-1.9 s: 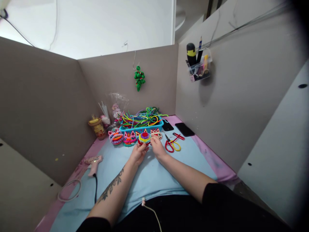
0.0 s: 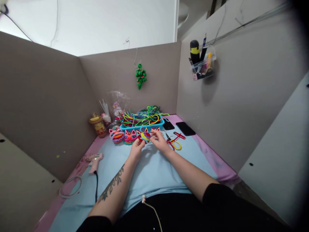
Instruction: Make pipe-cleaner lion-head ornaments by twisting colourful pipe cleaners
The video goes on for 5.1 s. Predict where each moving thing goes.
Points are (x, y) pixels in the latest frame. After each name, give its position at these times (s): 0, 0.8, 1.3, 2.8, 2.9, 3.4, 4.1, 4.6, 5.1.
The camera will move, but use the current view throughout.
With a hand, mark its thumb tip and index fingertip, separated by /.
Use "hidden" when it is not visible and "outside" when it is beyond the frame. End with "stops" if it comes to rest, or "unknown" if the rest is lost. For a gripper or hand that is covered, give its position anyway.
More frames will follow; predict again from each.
multicoloured coiled pipe-cleaner lion head with light blue strand: (146, 137) (149, 138) (148, 137) (143, 138) (143, 138) (142, 137) (140, 136) stops
left hand: (147, 141)/(146, 139) (146, 141)/(145, 144) (146, 142)/(145, 140) (143, 140)/(140, 138) (144, 140)/(141, 138) (140, 139)/(138, 138) (138, 139)/(135, 137) (137, 138)/(134, 137) (136, 137)/(133, 137)
right hand: (151, 139)/(150, 133) (149, 143)/(147, 134) (149, 141)/(149, 132) (148, 143)/(147, 144) (148, 143)/(148, 144) (148, 145)/(147, 143) (159, 138)/(155, 138) (157, 137)/(155, 136) (154, 141)/(152, 140)

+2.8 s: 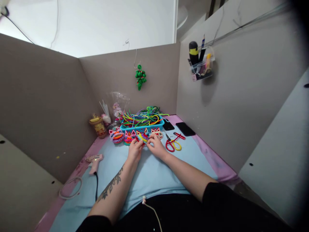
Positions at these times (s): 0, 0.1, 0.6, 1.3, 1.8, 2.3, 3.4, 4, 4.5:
left hand: (143, 140)/(140, 139) (144, 140)/(141, 139) (140, 139)/(138, 139) (138, 139)/(135, 137) stops
right hand: (148, 144)/(148, 145) (148, 143)/(148, 145) (148, 145)/(147, 143) (159, 138)/(155, 138) (157, 137)/(155, 137) (154, 141)/(152, 140) (153, 140)/(153, 140) (149, 141)/(152, 141) (150, 140)/(153, 139)

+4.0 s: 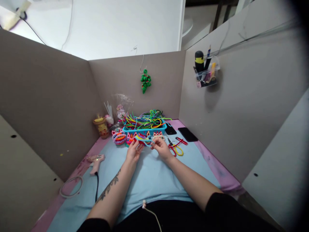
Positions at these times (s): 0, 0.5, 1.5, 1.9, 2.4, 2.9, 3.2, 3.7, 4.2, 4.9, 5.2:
left hand: (139, 140)/(137, 139) (138, 141)/(136, 139) (141, 142)/(139, 141) (142, 142)/(140, 140) stops
right hand: (152, 144)/(154, 144) (153, 143)/(155, 143) (149, 145)/(151, 145) (149, 148)/(149, 146) stops

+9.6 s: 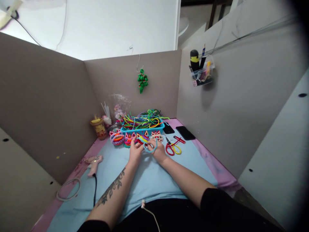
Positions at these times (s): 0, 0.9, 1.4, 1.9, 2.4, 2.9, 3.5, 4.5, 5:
right hand: (149, 145)/(146, 144) (148, 144)/(147, 144) (149, 143)/(152, 142) (149, 143)/(150, 144) (145, 146)/(147, 144) (148, 143)/(149, 145) (152, 139)/(153, 142) (150, 141)/(153, 146) (149, 141)/(153, 146)

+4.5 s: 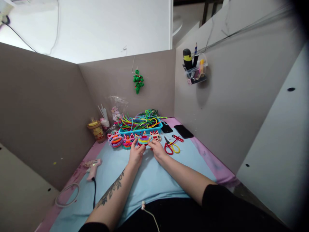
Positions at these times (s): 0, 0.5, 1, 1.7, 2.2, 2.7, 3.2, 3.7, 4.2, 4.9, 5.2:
left hand: (145, 145)/(138, 139) (145, 145)/(137, 139) (143, 144)/(136, 138) (143, 144)/(136, 139) (144, 144)/(138, 139) (141, 143)/(136, 141) stops

